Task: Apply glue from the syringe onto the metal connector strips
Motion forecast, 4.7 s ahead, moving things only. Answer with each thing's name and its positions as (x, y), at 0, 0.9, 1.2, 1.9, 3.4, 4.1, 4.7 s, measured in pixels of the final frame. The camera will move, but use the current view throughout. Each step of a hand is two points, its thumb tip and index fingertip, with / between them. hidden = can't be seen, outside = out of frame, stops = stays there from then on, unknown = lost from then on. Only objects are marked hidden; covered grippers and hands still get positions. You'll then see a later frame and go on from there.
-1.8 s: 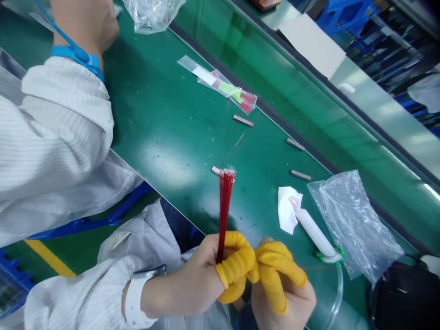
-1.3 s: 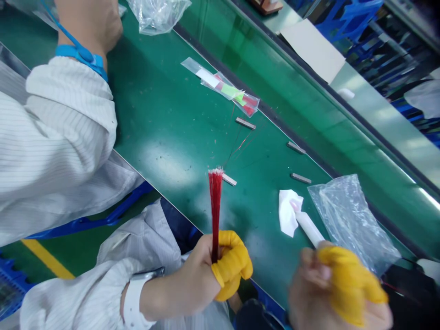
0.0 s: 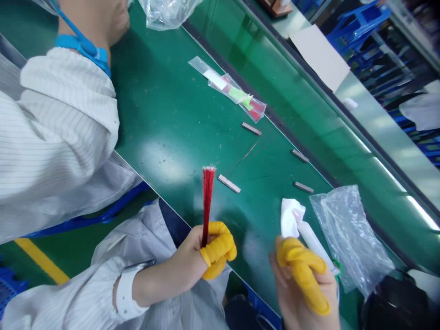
bundle of thin red wires: (207, 204) (210, 206) (215, 207) (207, 197) (199, 191) (196, 189) (191, 178)
left hand: (240, 238)/(219, 255) (246, 238)/(223, 253) (248, 243)/(232, 261) (232, 219)/(232, 242) (218, 209)/(223, 236) (214, 207)/(222, 234) (224, 201)/(217, 224)
right hand: (291, 261)/(287, 261) (309, 253)/(304, 244) unknown

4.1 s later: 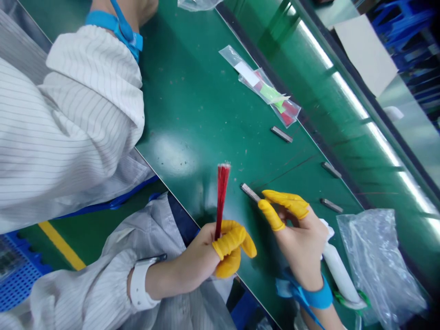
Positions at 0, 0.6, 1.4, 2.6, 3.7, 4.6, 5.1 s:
bundle of thin red wires: (221, 200) (223, 191) (234, 191) (243, 172) (238, 166) (200, 146) (195, 146)
left hand: (245, 227)/(248, 255) (269, 229)/(246, 247) (278, 219)/(255, 253) (264, 187)/(269, 233) (250, 186)/(258, 225) (226, 166)/(232, 197) (231, 167)/(228, 190)
right hand: (265, 203)/(269, 195) (237, 278)/(239, 292) (255, 309)/(253, 295) (248, 299)/(250, 298) (241, 286)/(238, 300) (266, 205)/(270, 204) (263, 203)/(265, 201)

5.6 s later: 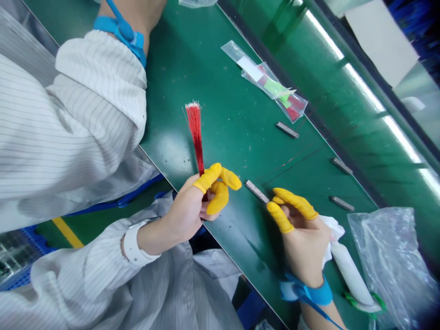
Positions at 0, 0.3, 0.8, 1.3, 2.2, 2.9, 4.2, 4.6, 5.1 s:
bundle of thin red wires: (198, 145) (209, 149) (242, 168) (258, 176) (209, 138) (202, 136) (227, 160) (240, 164) (240, 158)
left hand: (230, 163)/(232, 188) (239, 166)/(245, 196) (275, 195)/(266, 234) (292, 203)/(291, 246) (234, 159)/(247, 190) (226, 155)/(239, 185) (261, 183)/(257, 215) (289, 203)/(256, 227) (282, 188)/(262, 217)
right hand: (271, 204)/(281, 194) (319, 248)/(334, 247) (234, 296)/(239, 296) (241, 293)/(248, 294) (285, 218)/(285, 218) (272, 202)/(275, 201) (259, 255)/(263, 252) (242, 264)/(232, 265) (240, 272)/(244, 275)

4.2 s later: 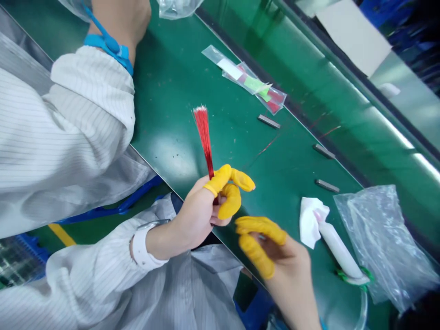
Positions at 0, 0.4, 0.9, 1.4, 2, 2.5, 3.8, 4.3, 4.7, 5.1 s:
bundle of thin red wires: (206, 148) (214, 148) (215, 143) (218, 147) (238, 149) (206, 105) (197, 145) (214, 156) (220, 163) (218, 162)
left hand: (237, 165)/(235, 192) (255, 176)/(234, 203) (252, 165)/(238, 193) (241, 162)/(237, 195) (247, 177)/(260, 198) (242, 142)/(235, 173) (219, 164)/(226, 188) (238, 185)/(237, 201) (254, 193)/(250, 221) (250, 188)/(247, 218)
right hand: (243, 232)/(248, 231) (225, 237)/(219, 242) (226, 246)/(231, 251) (225, 253)/(226, 257) (232, 257)/(232, 255) (256, 325)/outside (256, 199)/(266, 190) (217, 244)/(225, 257) (226, 256)/(229, 263) (234, 264)/(229, 260)

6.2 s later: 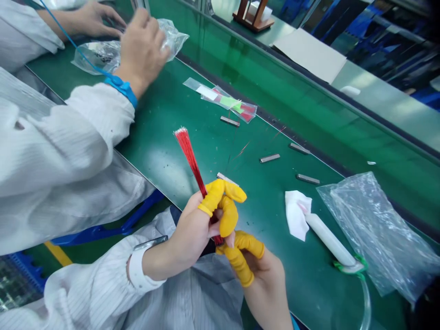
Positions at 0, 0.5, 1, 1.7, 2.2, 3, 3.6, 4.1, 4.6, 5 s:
bundle of thin red wires: (193, 165) (198, 162) (190, 154) (186, 149) (152, 118) (165, 139) (165, 141) (174, 147) (184, 153) (181, 151)
left hand: (241, 192)/(231, 213) (241, 180)/(232, 211) (235, 171)/(224, 195) (230, 168)/(222, 193) (182, 137)/(195, 149) (190, 150)/(197, 164) (189, 155)/(192, 166) (198, 163)/(203, 175) (215, 170)/(211, 189) (220, 168)/(213, 190)
right hand: (223, 247)/(221, 247) (226, 252)/(230, 247) (226, 262)/(226, 253) (219, 255)/(222, 277) unknown

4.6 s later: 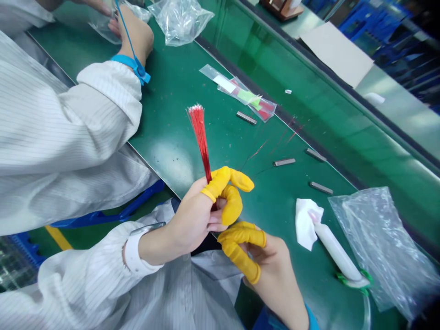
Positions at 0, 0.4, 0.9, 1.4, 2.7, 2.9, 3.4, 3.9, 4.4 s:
bundle of thin red wires: (203, 148) (203, 147) (207, 145) (179, 105) (184, 130) (185, 130) (205, 143) (212, 146) (191, 115)
left hand: (236, 172)/(230, 192) (248, 171)/(234, 194) (234, 172)/(240, 191) (205, 137)/(222, 151) (211, 147)/(214, 169) (212, 151)/(219, 169) (233, 167)/(233, 189) (249, 172)/(238, 198) (221, 140)/(228, 162)
right hand: (217, 250)/(221, 243) (229, 262)/(227, 256) (225, 258)/(232, 263) (254, 311)/(266, 325) (249, 190)/(249, 189) (252, 195)/(256, 187) (216, 248)/(227, 255) (227, 249)/(243, 257) (232, 299)/(234, 308)

